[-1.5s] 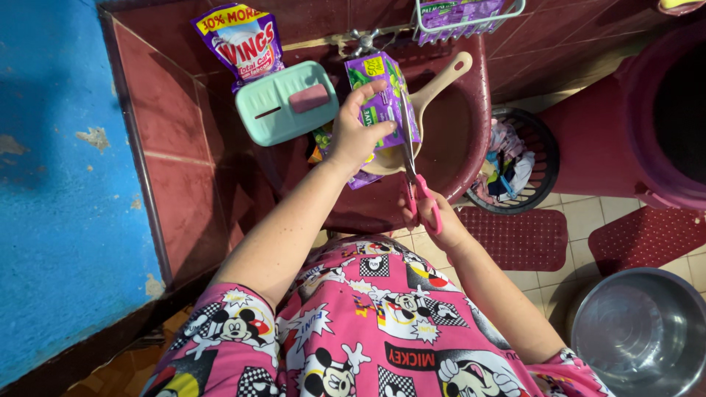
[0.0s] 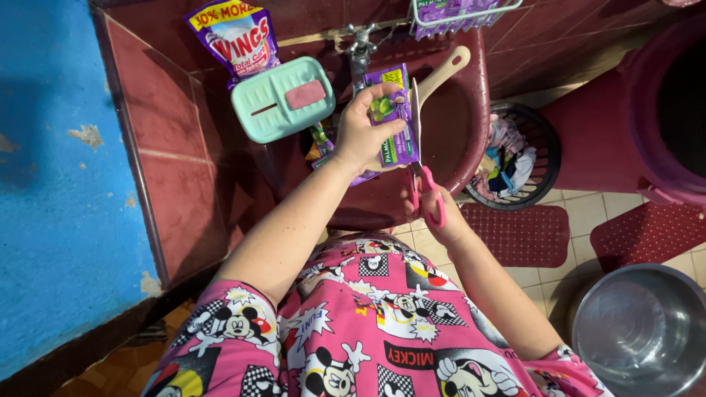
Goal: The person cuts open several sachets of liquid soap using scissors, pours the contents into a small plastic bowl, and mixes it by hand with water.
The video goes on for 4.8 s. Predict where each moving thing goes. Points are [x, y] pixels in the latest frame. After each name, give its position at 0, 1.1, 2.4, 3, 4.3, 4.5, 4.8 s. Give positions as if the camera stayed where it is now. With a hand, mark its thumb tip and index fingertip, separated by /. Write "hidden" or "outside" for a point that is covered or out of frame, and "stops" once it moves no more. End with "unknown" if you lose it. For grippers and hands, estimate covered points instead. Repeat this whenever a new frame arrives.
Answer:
pink-handled scissors: [419, 165] [422, 168] [433, 149] [443, 158] [425, 169] [432, 176] [442, 179]
purple Palmolive sachet: [392, 116] [390, 121] [402, 148] [391, 148] [363, 165] [362, 175] [362, 175]
purple Palmolive twin sachet: hidden hidden hidden hidden hidden [356, 150] [392, 124]
left hand: [405, 125]/[397, 90] [403, 112]/[393, 90] [407, 138]/[403, 114] [398, 141]/[393, 113] [359, 181]/[375, 127] [370, 144]/[372, 146] [379, 102]/[380, 95]
right hand: [429, 188]/[406, 192] [426, 200]/[410, 193] [433, 173]/[419, 180] [439, 184]/[427, 185] [422, 195]/[421, 199] [431, 194]/[422, 202] [439, 202]/[428, 202]

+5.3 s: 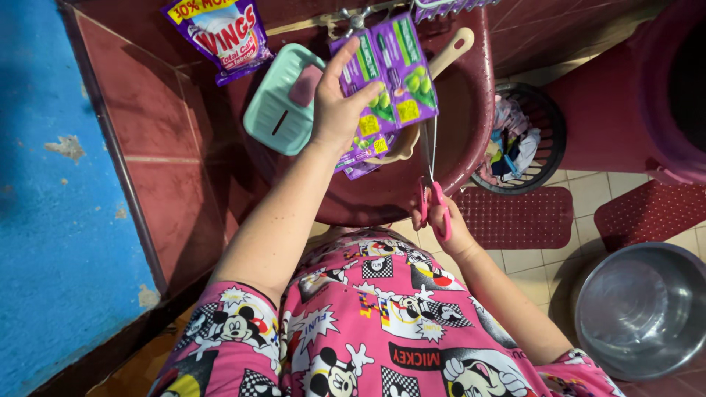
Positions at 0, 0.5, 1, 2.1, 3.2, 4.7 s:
pink-handled scissors: [431, 183] [416, 184] [417, 178] [418, 178] [422, 171] [428, 150]
purple Palmolive twin sachet: [384, 75] [380, 65] [388, 68] [397, 70] [410, 85] [412, 115]
left hand: [380, 85]/[356, 39] [380, 90]/[352, 22] [387, 96]/[364, 24] [396, 101]/[373, 26] [402, 120]/[389, 42] [410, 150]/[405, 78]
right hand: [439, 200]/[414, 204] [417, 213]/[407, 205] [413, 201]/[405, 198] [420, 209]/[408, 198] [421, 200]/[408, 192] [427, 174]/[408, 170]

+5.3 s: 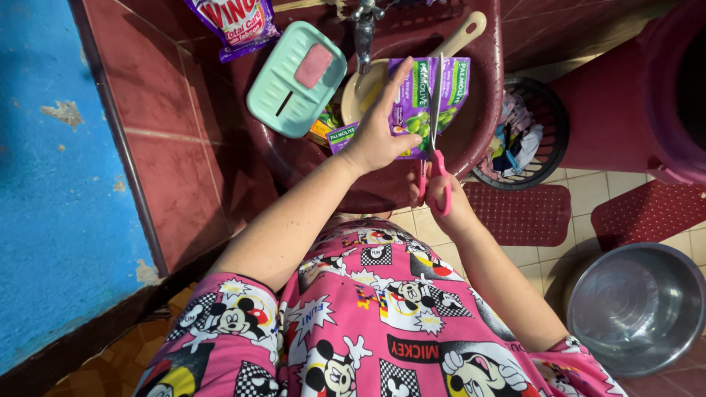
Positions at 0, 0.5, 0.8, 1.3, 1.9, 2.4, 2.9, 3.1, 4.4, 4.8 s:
pink-handled scissors: [432, 152] [434, 151] [434, 150] [441, 139] [433, 151] [436, 149] [434, 151] [443, 150] [449, 135] [449, 135]
beige plastic dipper: [370, 93] [370, 93] [370, 93] [370, 93] [370, 93] [370, 93] [370, 93] [370, 93] [374, 53] [474, 117]
purple Palmolive twin sachet: [421, 105] [420, 108] [420, 109] [423, 117] [414, 105] [411, 116] [403, 125] [396, 131] [372, 102] [380, 120]
left hand: [418, 139]/[410, 60] [417, 144]/[408, 64] [416, 146]/[406, 67] [421, 155]/[416, 78] [419, 132]/[399, 63] [419, 137]/[403, 72] [411, 146]/[400, 81] [401, 148]/[392, 87] [352, 98]/[354, 103] [379, 126]/[373, 110]
right hand: [429, 177]/[411, 175] [435, 173]/[418, 173] [431, 173]/[413, 175] [452, 160]/[424, 149] [430, 184]/[414, 176] [437, 172]/[422, 174] [432, 169]/[421, 183] [434, 171]/[427, 178] [370, 110]/[384, 96] [389, 110]/[391, 103]

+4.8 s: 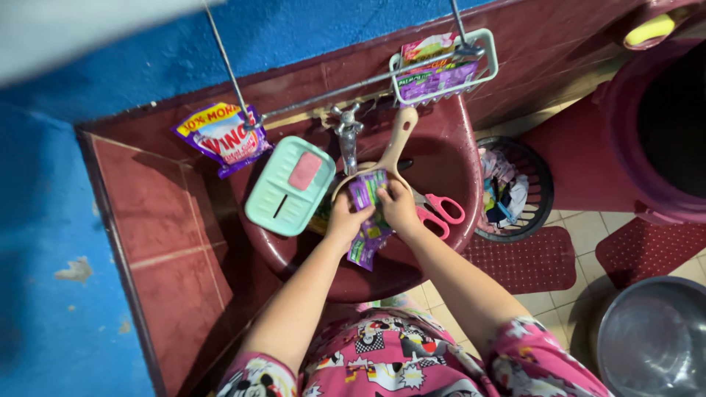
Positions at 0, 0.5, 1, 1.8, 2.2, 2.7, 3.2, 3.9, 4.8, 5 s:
purple Palmolive twin sachet: [371, 202] [381, 159] [401, 173] [398, 196] [430, 155] [443, 45] [418, 62] [414, 59] [390, 118] [390, 109]
purple Palmolive sachet: [437, 78] [437, 78] [437, 78] [437, 78] [437, 78] hidden hidden hidden [425, 42] outside
left hand: [370, 209]/[363, 194] [388, 169]/[393, 164] [410, 196]/[407, 187] [410, 179]/[417, 174] [436, 167]/[424, 140] [434, 57]/[427, 40] [395, 78]/[391, 52] [394, 76]/[382, 72] [374, 117]/[383, 108] [382, 113]/[387, 97]
right hand: [378, 191]/[378, 183] [397, 211]/[410, 170] [437, 183]/[427, 170] [414, 198]/[408, 181] [438, 156]/[437, 146] [456, 34]/[452, 26] [431, 69]/[431, 62] [436, 68]/[440, 64] [463, 40]/[465, 29] [499, 4]/outside

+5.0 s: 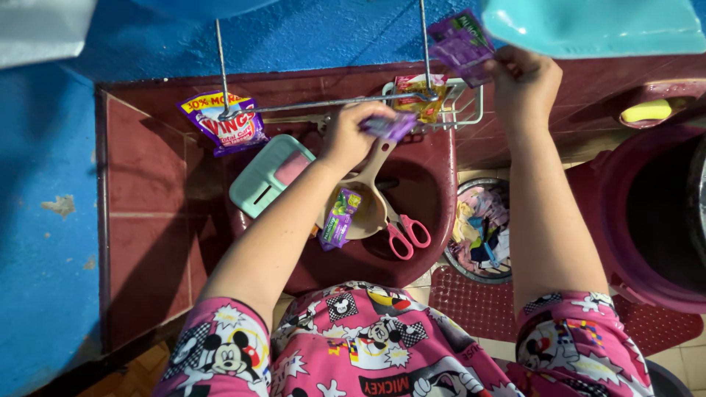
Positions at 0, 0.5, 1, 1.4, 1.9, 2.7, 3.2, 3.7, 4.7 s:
purple Palmolive twin sachet: [389, 125] [414, 124] stops
purple Palmolive sachet: [463, 47] [441, 145] [392, 203] [397, 220] [399, 235] [392, 234] [474, 111] [443, 107] [445, 123]
purple Palmolive sachet: [340, 218] [357, 224] [375, 230] [364, 242] [367, 248] [358, 238] [357, 205] [350, 211] [319, 278]
left hand: [382, 128]/[389, 115] [406, 146]/[389, 134] [377, 215]/[383, 217] [367, 230]/[371, 225] [380, 250]/[376, 234] [377, 241]/[373, 228] [362, 196]/[367, 194] [353, 202]/[356, 199] [305, 259]/[304, 252]
right hand: [489, 64]/[494, 58] [449, 164]/[450, 164] [399, 212]/[397, 210] [396, 224]/[393, 216] [400, 235]/[396, 230] [417, 221]/[407, 225] [488, 111]/[488, 110] [454, 111]/[463, 105] [342, 258]/[343, 258]

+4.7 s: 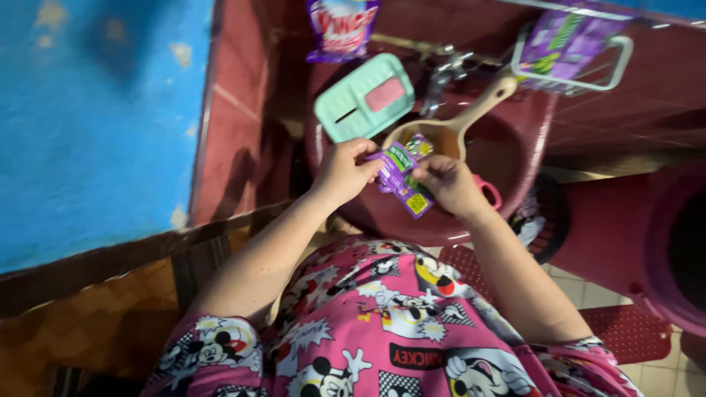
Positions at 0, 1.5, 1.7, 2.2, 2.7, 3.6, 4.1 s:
purple Palmolive sachet: [402, 179] [397, 177] [408, 168] [406, 153] [421, 158] [615, 28] [582, 39]
left hand: [380, 161]/[379, 153] [378, 185]/[380, 173] [403, 175]/[397, 150] [394, 145]/[390, 140] [417, 161]/[411, 165] [488, 113]/[491, 103] [437, 128]/[435, 119]
right hand: [415, 172]/[414, 173] [410, 178]/[424, 169] [408, 163]/[426, 161] [419, 151]/[427, 144] [431, 153]/[430, 152] [647, 19]/[645, 25] [614, 48]/[623, 44]

